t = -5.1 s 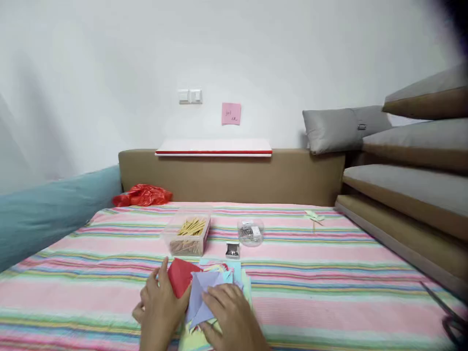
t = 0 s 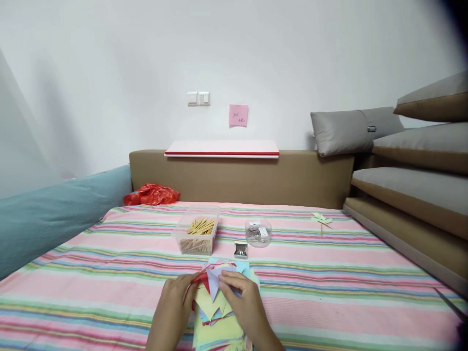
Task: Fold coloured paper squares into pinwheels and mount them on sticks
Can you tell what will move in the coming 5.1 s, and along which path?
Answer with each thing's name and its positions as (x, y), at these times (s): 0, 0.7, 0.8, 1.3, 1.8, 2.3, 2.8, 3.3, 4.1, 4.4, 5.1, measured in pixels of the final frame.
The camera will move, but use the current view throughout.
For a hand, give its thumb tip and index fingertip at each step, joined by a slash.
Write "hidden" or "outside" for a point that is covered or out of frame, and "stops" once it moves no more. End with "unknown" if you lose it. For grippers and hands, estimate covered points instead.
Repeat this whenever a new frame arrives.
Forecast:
lavender paper square: (214, 282) (262, 248) (267, 252) (266, 273) (280, 285) (282, 280) (279, 272) (285, 278) (283, 282) (279, 284) (278, 286)
red paper square: (202, 280) (233, 272) (229, 281) (223, 278) (216, 279) stops
left hand: (195, 283)/(202, 274) (229, 286)/(234, 269) (236, 292)/(236, 282) (224, 282)/(226, 266) (285, 277)/(279, 272) (286, 276)/(278, 265) (289, 274)/(274, 258) (296, 280)/(291, 276) (297, 285)/(291, 290) (288, 283)/(283, 279) (281, 279)/(268, 268)
right hand: (220, 280)/(216, 278) (275, 248)/(271, 236) (279, 253)/(274, 241) (291, 269)/(276, 257) (313, 275)/(292, 265) (315, 306)/(304, 296) (308, 300)/(300, 290) (306, 292)/(300, 285) (299, 290)/(297, 285) (324, 276)/(311, 266) (303, 295)/(298, 300)

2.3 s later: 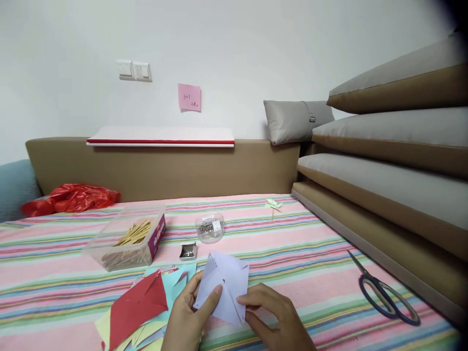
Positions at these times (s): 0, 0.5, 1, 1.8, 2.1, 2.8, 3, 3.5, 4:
lavender paper square: (224, 285) (220, 277) (225, 282) (223, 287) (220, 290) (217, 293) (220, 291) (223, 290) (218, 292)
left hand: (220, 285)/(218, 270) (219, 283)/(213, 263) (225, 291)/(226, 282) (227, 295)/(225, 299) (219, 294)/(220, 286) (213, 290)/(206, 276) (215, 292)/(206, 276) (222, 297)/(216, 280) (217, 293)/(213, 274)
right hand: (248, 310)/(236, 303) (239, 308)/(229, 301) (238, 298)/(232, 293) (232, 297)/(230, 292) (256, 277)/(249, 265) (233, 304)/(229, 312) (229, 298)/(229, 307) (227, 291)/(232, 297) (234, 289)/(238, 276)

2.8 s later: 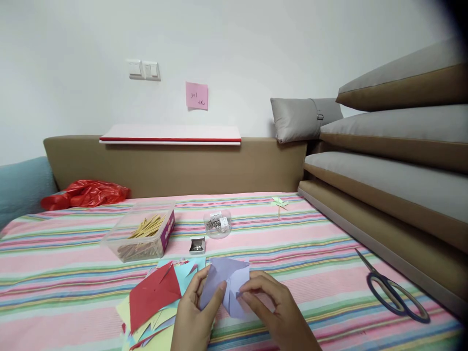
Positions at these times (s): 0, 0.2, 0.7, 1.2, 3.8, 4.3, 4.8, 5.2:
lavender paper square: (227, 284) (230, 282) (234, 281) (228, 283) (221, 278) (222, 278) (223, 278) (232, 293)
left hand: (225, 280)/(217, 267) (227, 281)/(217, 267) (234, 286)/(228, 270) (230, 282)/(224, 266) (215, 272)/(215, 262) (215, 272)/(215, 262) (224, 277)/(217, 264) (234, 293)/(227, 272)
right hand: (245, 293)/(241, 299) (240, 287)/(241, 295) (239, 281)/(242, 287) (246, 278)/(248, 267) unknown

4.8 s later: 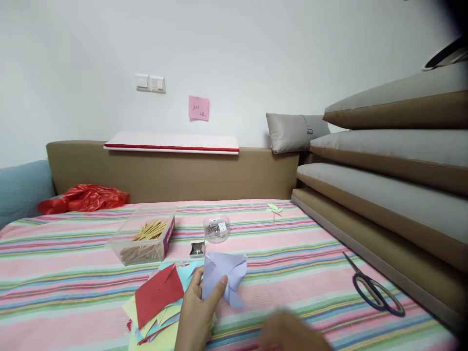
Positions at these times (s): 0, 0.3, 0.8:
lavender paper square: (225, 276) (234, 289) (239, 294)
left hand: (227, 274)/(219, 264) (236, 288)/(228, 271) (241, 292)/(235, 270)
right hand: (247, 295)/(239, 286) (247, 294)/(244, 268) (243, 301)/(240, 296)

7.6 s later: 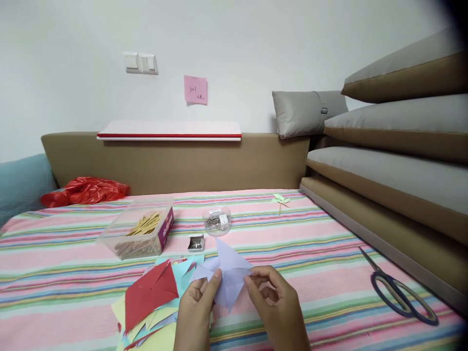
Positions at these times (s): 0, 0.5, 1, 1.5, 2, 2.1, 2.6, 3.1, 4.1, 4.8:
lavender paper square: (227, 272) (227, 276) (230, 279) (230, 272) (236, 271) (236, 273) (237, 275) (244, 282) stops
left hand: (222, 269)/(219, 286) (229, 273)/(232, 271) (226, 273)/(232, 270) (225, 273)/(224, 272) (237, 279)/(226, 274) (237, 278)/(228, 275) (238, 277)/(235, 274) (250, 286)/(246, 288) (244, 282)/(245, 280) (246, 283)/(245, 278)
right hand: (246, 277)/(247, 280) (248, 291)/(233, 284) (252, 285)/(245, 276) (242, 283)/(239, 287) (255, 269)/(253, 266) (257, 268)/(254, 263) (260, 288)/(253, 281) (253, 283)/(249, 290) (253, 278)/(250, 286) (250, 283)/(248, 286)

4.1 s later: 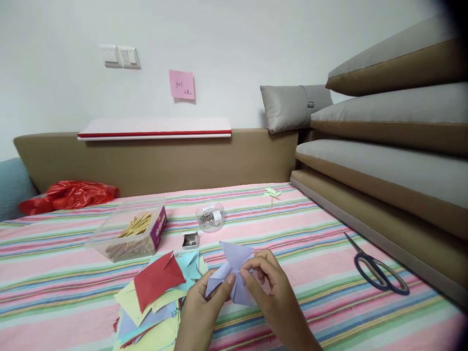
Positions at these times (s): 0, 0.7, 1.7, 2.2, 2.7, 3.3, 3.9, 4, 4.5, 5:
lavender paper square: (235, 273) (235, 274) (231, 276) (235, 300) (233, 308) (234, 303) (233, 299) (233, 300) (235, 300) (237, 299)
left hand: (237, 273)/(238, 272) (238, 275)/(238, 270) (237, 277)/(235, 275) (235, 298)/(233, 306) (233, 309)/(235, 313) (237, 302)/(235, 310) (236, 295)/(235, 305) (237, 295)/(234, 305) (238, 299)/(238, 307) (240, 295)/(240, 304)
right hand: (244, 269)/(242, 277) (242, 274)/(241, 277) (245, 272)/(239, 268) (261, 289)/(247, 294) (239, 317)/(232, 319) (241, 302)/(238, 299) (245, 291)/(238, 309) (245, 290)/(237, 305) (247, 297)/(245, 307) (247, 295)/(242, 305)

